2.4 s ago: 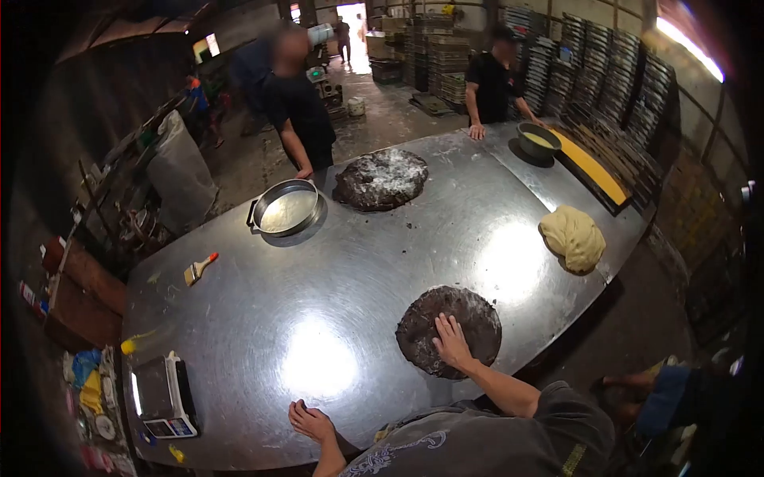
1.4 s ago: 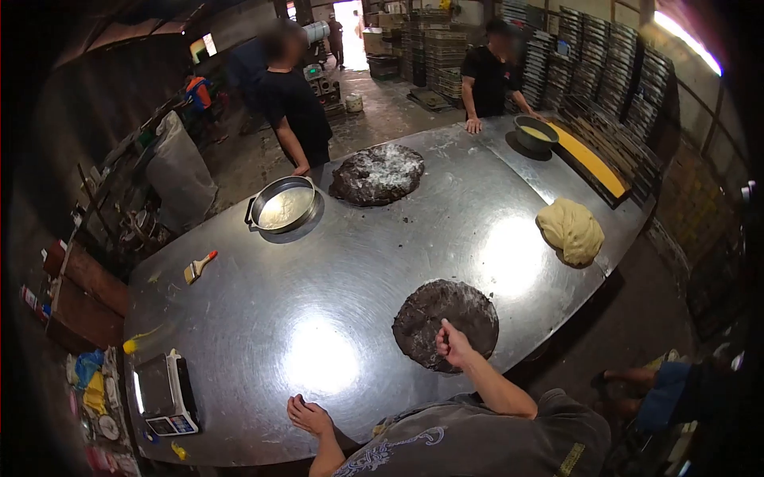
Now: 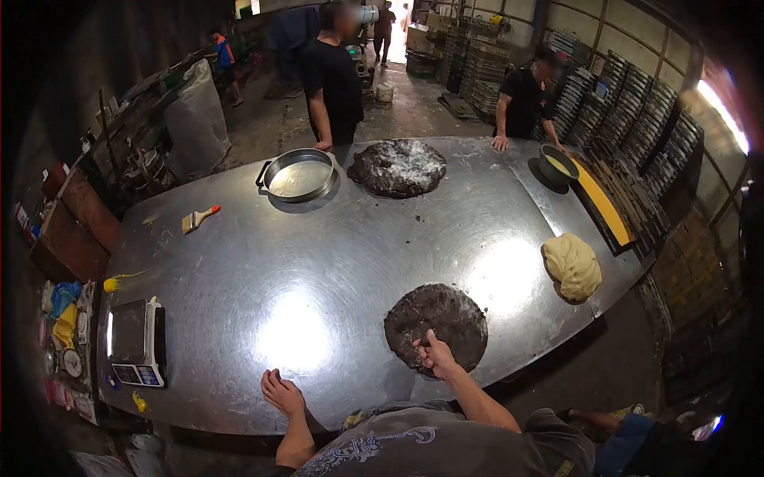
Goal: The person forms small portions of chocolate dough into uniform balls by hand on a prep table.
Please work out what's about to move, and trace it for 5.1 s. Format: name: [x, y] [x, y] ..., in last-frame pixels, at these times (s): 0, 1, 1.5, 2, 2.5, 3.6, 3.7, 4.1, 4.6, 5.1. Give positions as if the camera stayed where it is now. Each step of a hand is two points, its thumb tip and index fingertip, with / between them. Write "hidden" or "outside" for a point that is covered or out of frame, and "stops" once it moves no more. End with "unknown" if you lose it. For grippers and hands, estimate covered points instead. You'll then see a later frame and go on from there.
right hand: [428, 334]/[415, 345] [455, 326]/[450, 324] [432, 341]/[436, 328] [450, 329]/[440, 336] [443, 330]/[446, 321] [426, 351]/[433, 342] [424, 351]/[432, 341] [429, 349]/[433, 340] [432, 344]/[433, 339] [444, 325]/[439, 327]

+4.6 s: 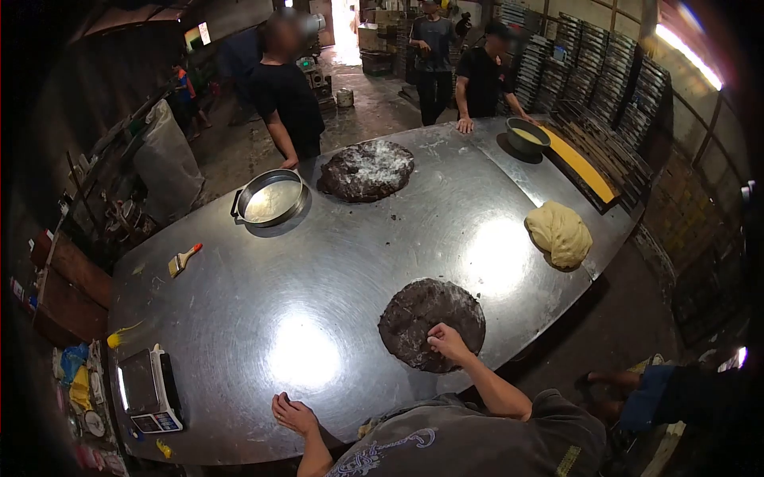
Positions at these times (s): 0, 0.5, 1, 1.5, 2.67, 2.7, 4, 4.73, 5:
right hand: [429, 340]/[429, 335] [436, 319]/[432, 323] [438, 320]/[434, 321] [444, 316]/[433, 324] [443, 315]/[433, 323] [444, 315]/[434, 323] [436, 332]/[439, 319] [448, 311]/[446, 310] [436, 319]/[436, 325]

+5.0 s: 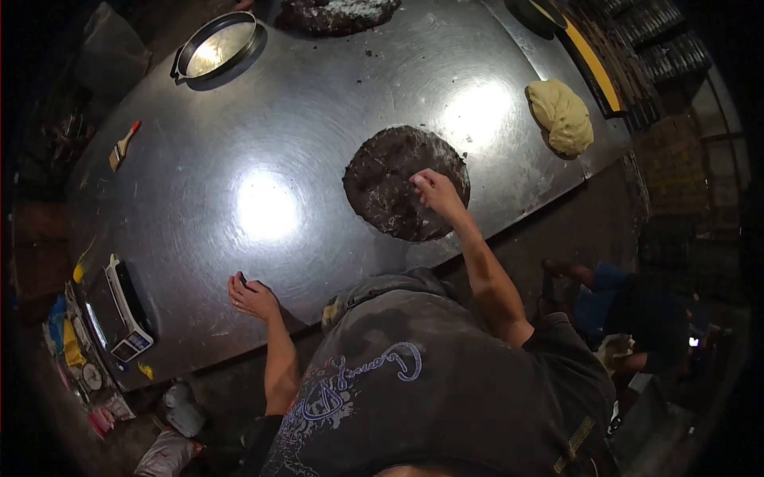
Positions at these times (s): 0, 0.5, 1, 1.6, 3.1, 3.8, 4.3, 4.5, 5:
right hand: [417, 178]/[415, 185] [397, 221]/[403, 204] [401, 215]/[404, 205] [401, 214]/[405, 205] [423, 177]/[418, 184] [422, 176]/[413, 187] [417, 179]/[406, 183] [412, 173]/[400, 179] [400, 187]/[390, 206]

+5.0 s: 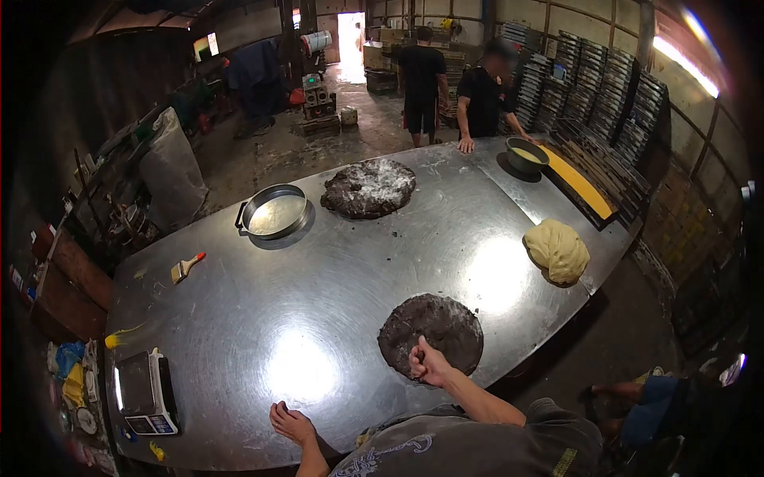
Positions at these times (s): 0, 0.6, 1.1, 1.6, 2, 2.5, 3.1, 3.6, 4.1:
small chocolate dough ball: [284, 408] [284, 406] [359, 329] [349, 371] [404, 339] [378, 345] [346, 351] [386, 319] [392, 348]
left hand: [289, 413]/[282, 406] [289, 413]/[281, 404] [316, 365]/[325, 358] [344, 360]/[347, 356] [357, 332]/[365, 322] [316, 328]/[331, 318] [340, 333]/[343, 335] [334, 352]/[348, 342] [381, 329]/[403, 335]
right hand: [421, 339]/[414, 354] [432, 318]/[415, 323] [373, 299]/[357, 304] [415, 332]/[417, 338] [404, 323]/[388, 331] [418, 242]/[399, 227] [413, 363]/[406, 367] [402, 298]/[373, 303] [408, 355]/[397, 362]

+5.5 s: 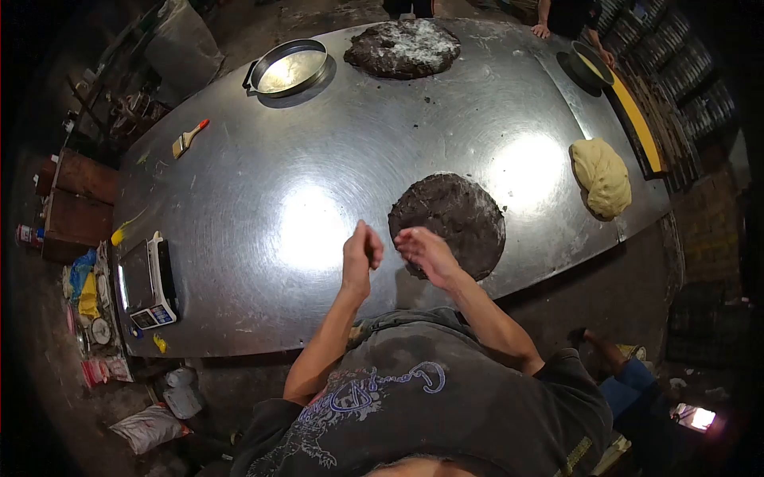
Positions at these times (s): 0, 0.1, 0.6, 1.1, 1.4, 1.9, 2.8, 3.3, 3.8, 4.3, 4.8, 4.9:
small chocolate dough ball: hidden hidden [370, 257] [390, 241] [379, 243] [384, 246] [415, 223] [424, 205] [442, 231] [367, 247] [392, 227] [374, 242]
left hand: [360, 222]/[373, 246] [381, 229]/[413, 237] [358, 226]/[380, 228] [354, 225]/[374, 223] [366, 222]/[391, 219] [362, 224]/[388, 224] [366, 231]/[378, 228] [351, 243]/[366, 237] [410, 203]/[447, 214] [342, 209]/[381, 199] [347, 215]/[382, 207] [351, 212]/[393, 204]
right hand: [417, 228]/[402, 235] [408, 236]/[392, 245] [403, 216]/[389, 221] [405, 216]/[379, 225] [422, 212]/[402, 221] [420, 202]/[388, 209] [429, 202]/[407, 203] [443, 193]/[415, 193] [450, 232]/[433, 233] [435, 201]/[417, 201] [424, 197]/[389, 203] [449, 191]/[410, 189]

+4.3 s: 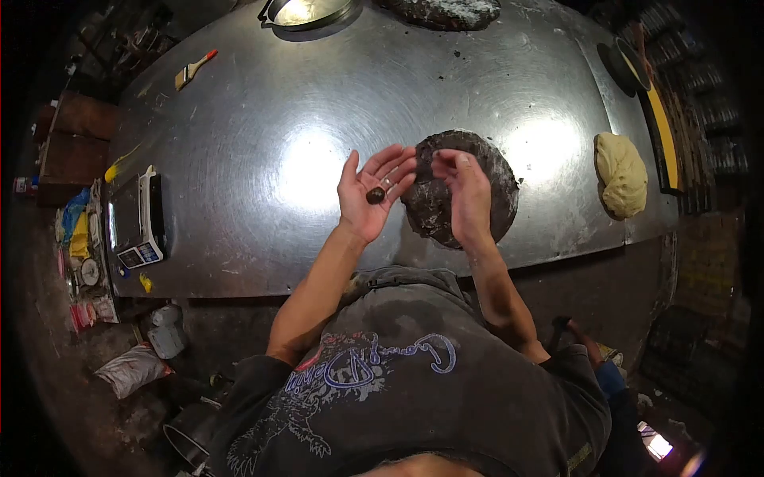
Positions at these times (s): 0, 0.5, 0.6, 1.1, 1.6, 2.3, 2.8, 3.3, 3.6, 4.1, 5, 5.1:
small chocolate dough ball: [375, 196] [407, 178] [383, 192] [423, 184] [415, 196] [407, 210] [403, 216] [413, 201] [401, 213] [451, 201] [405, 203] [389, 212]
left hand: [352, 150]/[397, 146] [356, 158]/[397, 154] [362, 155]/[411, 153] [338, 155]/[377, 143] [407, 180]/[434, 178] [398, 175]/[436, 186] [390, 187]/[423, 189] [376, 173]/[399, 168] [391, 175]/[421, 178] [362, 178]/[382, 177] [369, 175]/[401, 168] [374, 179]/[410, 181]
right hand: [458, 157]/[438, 154] [456, 150]/[411, 150] [486, 149]/[440, 138] [448, 156]/[402, 156] [425, 179]/[401, 182] [429, 187]/[410, 192] [464, 165]/[436, 165] [433, 178]/[403, 186] [452, 174]/[434, 174] [457, 183]/[443, 182] [420, 184]/[389, 183] [426, 177]/[399, 179]

